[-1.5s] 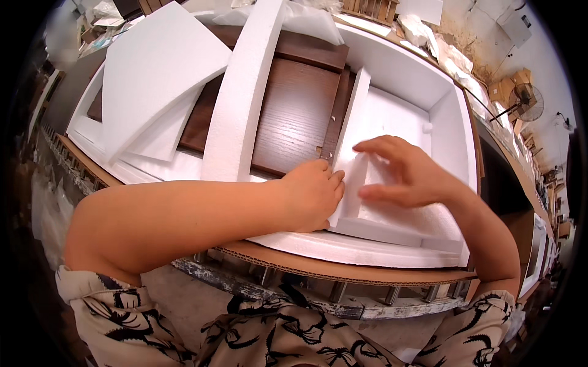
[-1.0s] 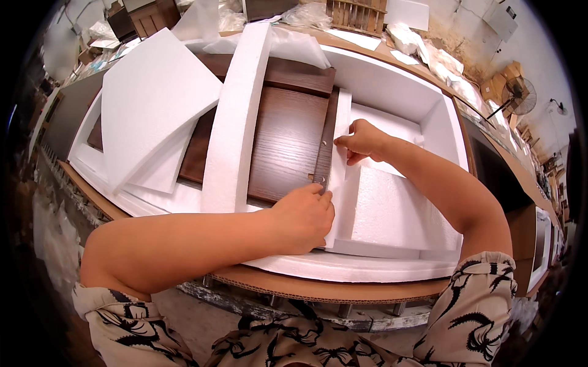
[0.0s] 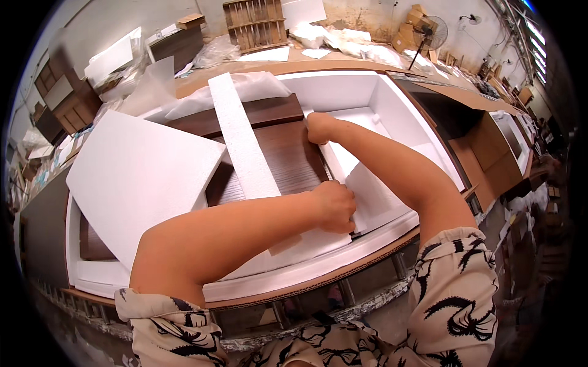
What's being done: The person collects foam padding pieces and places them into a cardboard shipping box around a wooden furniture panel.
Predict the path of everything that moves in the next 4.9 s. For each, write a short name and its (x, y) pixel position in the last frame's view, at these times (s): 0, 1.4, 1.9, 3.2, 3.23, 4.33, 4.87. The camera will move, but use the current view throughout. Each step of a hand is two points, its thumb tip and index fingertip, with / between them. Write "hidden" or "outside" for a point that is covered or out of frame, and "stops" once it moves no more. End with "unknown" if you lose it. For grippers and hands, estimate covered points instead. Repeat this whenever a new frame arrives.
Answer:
thin white foam strip: (334, 166) (335, 169) (335, 173) (321, 173) (321, 173) hidden hidden
long thick white foam block: (244, 153) (244, 153) (244, 153) (244, 153) (244, 153) (310, 150) (295, 163)
left hand: (350, 222)/(339, 215) (344, 221)/(339, 210) (347, 228)/(339, 220) (176, 254)/(173, 248) (175, 268)/(172, 263) (143, 258)/(119, 228) (134, 261)/(118, 238)
right hand: (317, 136)/(316, 138) (300, 124)/(300, 125) (304, 124)/(303, 129) (235, 162)/(242, 142) (226, 170)/(234, 144) (306, 151)/(315, 136) (286, 172)/(295, 144)

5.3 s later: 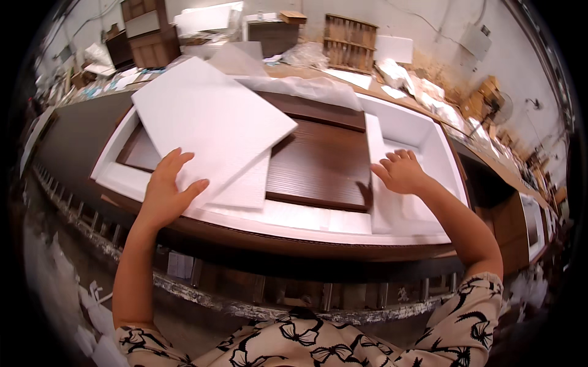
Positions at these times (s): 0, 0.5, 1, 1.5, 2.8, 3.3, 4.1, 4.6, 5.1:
large white foam sheet: (210, 125) (207, 119) (300, 93) (362, 120) (261, 161) (250, 160) (231, 162) (220, 161) (209, 162)
small white foam sheet: (246, 185) (246, 185) (221, 150) (216, 150) (116, 129) (138, 143) (121, 136) (134, 155) (128, 149)
left hand: (201, 184)/(188, 157) (176, 153)/(157, 133) (192, 159)/(172, 139) (190, 153)/(183, 148) (93, 116)/(98, 112) (117, 121)/(120, 120) (124, 96)/(115, 105) (145, 115)/(141, 107) (156, 164)/(156, 135)
right hand: (373, 175)/(382, 171) (268, 128)/(286, 118) (405, 107)/(398, 106) (456, 143)/(450, 143) (365, 162)/(389, 157) (359, 162)/(379, 158) (353, 161)/(374, 157) (352, 165)/(374, 161) (320, 176)/(350, 160)

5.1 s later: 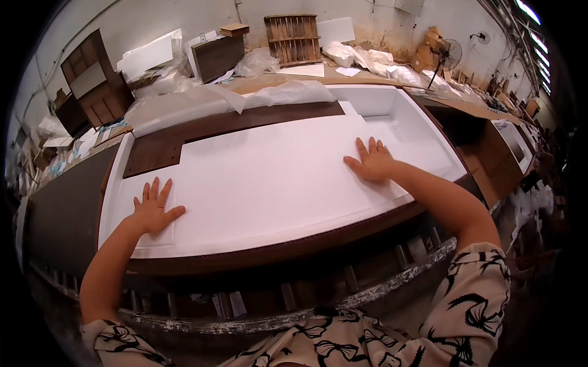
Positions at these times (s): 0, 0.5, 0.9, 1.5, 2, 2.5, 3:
left hand: (186, 211)/(169, 182) (127, 197)/(116, 193) outside outside outside outside outside
right hand: (348, 159)/(362, 138) (362, 171)/(354, 151) (426, 180)/(417, 164) (261, 359)/(256, 354) (212, 343)/(210, 339) outside unknown

